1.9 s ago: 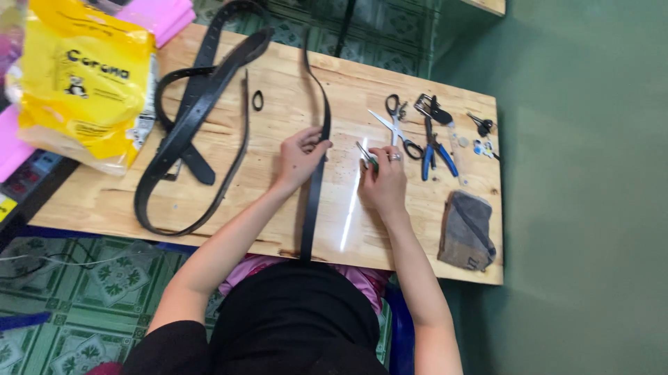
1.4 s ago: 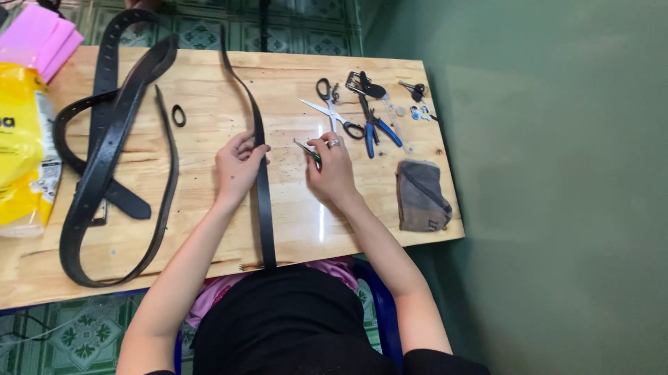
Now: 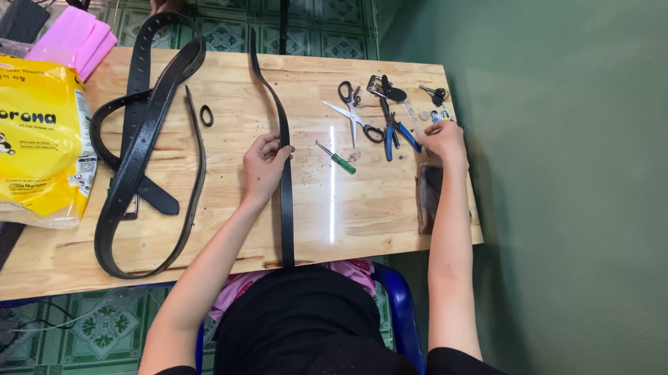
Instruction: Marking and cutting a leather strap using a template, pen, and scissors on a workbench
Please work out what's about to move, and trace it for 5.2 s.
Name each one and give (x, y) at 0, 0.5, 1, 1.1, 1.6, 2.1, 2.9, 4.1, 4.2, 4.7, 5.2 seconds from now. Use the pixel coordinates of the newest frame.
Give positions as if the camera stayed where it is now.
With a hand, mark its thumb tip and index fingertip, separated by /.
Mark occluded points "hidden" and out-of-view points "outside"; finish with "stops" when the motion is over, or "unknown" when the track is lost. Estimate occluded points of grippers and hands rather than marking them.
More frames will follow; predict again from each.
black leather strap: (285, 153) (287, 152) (287, 152) (287, 152) (289, 153) (304, 160) stops
clear plastic ruler: (413, 122) (418, 124) (416, 122) (420, 119) (405, 85) (339, 116) (331, 123) (336, 122) (335, 121) stops
left hand: (290, 148)/(284, 135) (290, 150)/(284, 136) (290, 150)/(284, 135) (291, 150)/(285, 135) (293, 150)/(288, 130) (310, 171)/(305, 143) (303, 174)/(305, 143) (316, 170)/(313, 144) stops
right hand: (420, 141)/(424, 135) (417, 138)/(426, 132) (417, 139)/(426, 132) (418, 138)/(426, 131) (387, 115)/(401, 88) (331, 137)/(325, 137) (328, 142)/(319, 144) (329, 145)/(326, 131) (320, 153)/(326, 130) (322, 154)/(322, 130) (319, 152)/(319, 131)

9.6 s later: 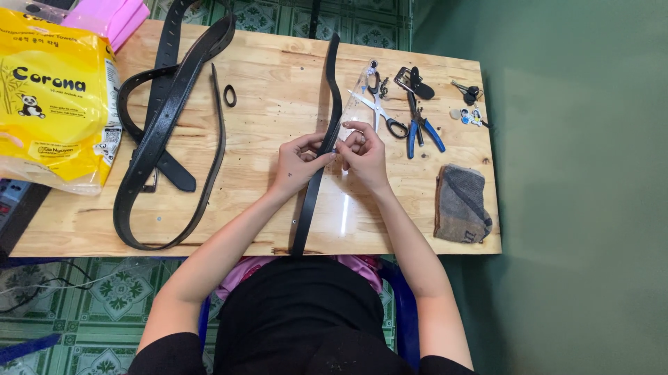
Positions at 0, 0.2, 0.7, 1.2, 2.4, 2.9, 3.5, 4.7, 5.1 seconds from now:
clear plastic ruler: (355, 104) (353, 105) (345, 94) stops
black pen: (415, 118) (415, 118) (415, 118) (415, 118) (414, 110) (425, 119) (427, 113) (403, 134) (404, 134)
black pen cap: hidden hidden hidden hidden hidden hidden (418, 97) (390, 121) (389, 119)
blue-handled cutting pliers: (421, 130) (421, 130) (421, 130) (421, 130) (431, 137) (445, 153) (435, 152) stops
right hand: (337, 144)/(346, 126) (336, 144)/(344, 125) (370, 129)/(369, 126) (375, 125)/(385, 118) (403, 128)/(407, 115) (421, 129)/(431, 119) (423, 110)/(425, 104) (386, 134)/(404, 125) (389, 129)/(406, 136)

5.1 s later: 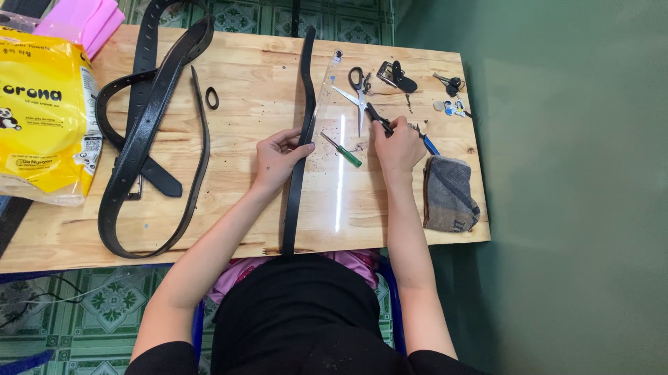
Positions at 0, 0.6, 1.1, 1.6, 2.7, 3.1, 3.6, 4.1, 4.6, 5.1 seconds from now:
black pen: (388, 128) (400, 126) (355, 117) (355, 144) (333, 155) (331, 157) (330, 161) (327, 164) (318, 164) (313, 169)
right hand: (374, 124)/(392, 130) (381, 125)/(405, 122) (357, 125)/(350, 122) (341, 139)/(336, 138) (321, 152)/(315, 151) (319, 153)/(313, 152) (315, 156)/(311, 155) (310, 158)/(309, 156) (301, 154)/(304, 156) (298, 158)/(301, 158)

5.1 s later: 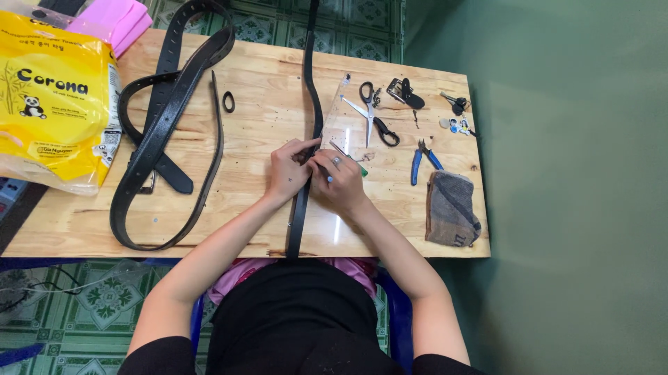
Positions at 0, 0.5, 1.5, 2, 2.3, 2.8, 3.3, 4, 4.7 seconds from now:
clear plastic ruler: (333, 108) (328, 109) (327, 127) stops
black pen: (324, 172) (327, 169) (337, 158) (357, 155) (354, 156) (348, 159) (344, 160) (341, 162) (331, 161)
left hand: (314, 159)/(319, 142) (313, 159)/(316, 136) (312, 160)/(315, 139) (317, 155)/(312, 133) (317, 155)/(311, 132) (318, 154)/(307, 128) (317, 155)/(307, 129) (316, 157)/(307, 131) (312, 158)/(304, 139)
right hand: (309, 161)/(312, 162) (311, 160)/(314, 160) (320, 152)/(318, 154) (343, 147)/(336, 148) (337, 148)/(331, 149) (329, 152)/(326, 152) (325, 153)/(322, 152) (322, 153)/(320, 155) (312, 156)/(310, 157)

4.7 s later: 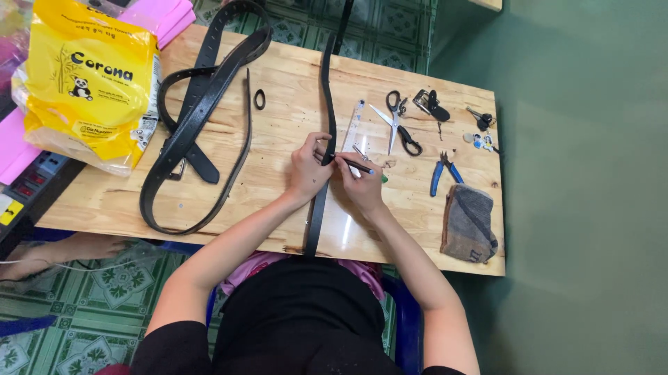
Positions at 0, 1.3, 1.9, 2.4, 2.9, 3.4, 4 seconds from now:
black leather strap: (328, 155) (323, 151) (318, 152) (314, 147) (315, 150) (317, 152) (322, 149)
black pen: (355, 164) (412, 148) (373, 162) (393, 142) (384, 143) (374, 150) (410, 137)
black pen cap: (405, 135) (403, 135) (346, 152) (343, 144) (345, 143) (346, 149) (384, 136)
left hand: (335, 159)/(330, 140) (328, 156)/(336, 136) (338, 149)/(340, 143) (335, 145)/(332, 137) (337, 146)/(337, 136) (341, 151)/(340, 141) (347, 154)/(339, 129)
right hand: (337, 157)/(335, 158) (407, 140)/(407, 134) (348, 156)/(350, 149) (389, 137)/(378, 134) (381, 139)/(372, 134) (360, 148)/(356, 144) (392, 134)/(404, 126)

